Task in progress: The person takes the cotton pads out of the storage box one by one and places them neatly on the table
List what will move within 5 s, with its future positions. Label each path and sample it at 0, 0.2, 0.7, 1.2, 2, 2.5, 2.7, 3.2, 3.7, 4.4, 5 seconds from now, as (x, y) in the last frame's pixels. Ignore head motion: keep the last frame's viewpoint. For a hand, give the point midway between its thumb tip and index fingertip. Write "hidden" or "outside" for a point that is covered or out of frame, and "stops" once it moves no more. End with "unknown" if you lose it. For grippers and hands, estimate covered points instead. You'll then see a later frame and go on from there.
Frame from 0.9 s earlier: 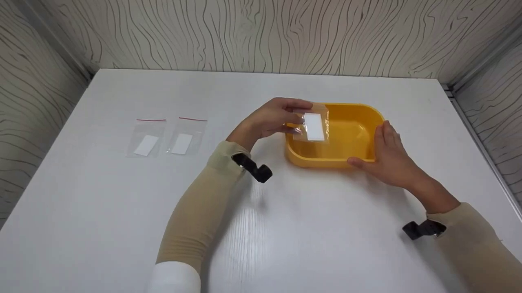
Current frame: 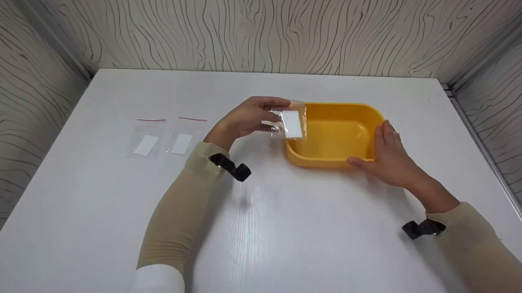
clear zip bag with white cotton pad: (290, 122) (282, 123) (267, 125) (252, 128) (236, 132) (231, 137) (230, 137) (226, 137) (224, 137) (222, 134) (226, 136)
left hand: (291, 120) (284, 121) (269, 123) (253, 126) (238, 130) (234, 135) (232, 136) (228, 140) (231, 138) (230, 135) (228, 133)

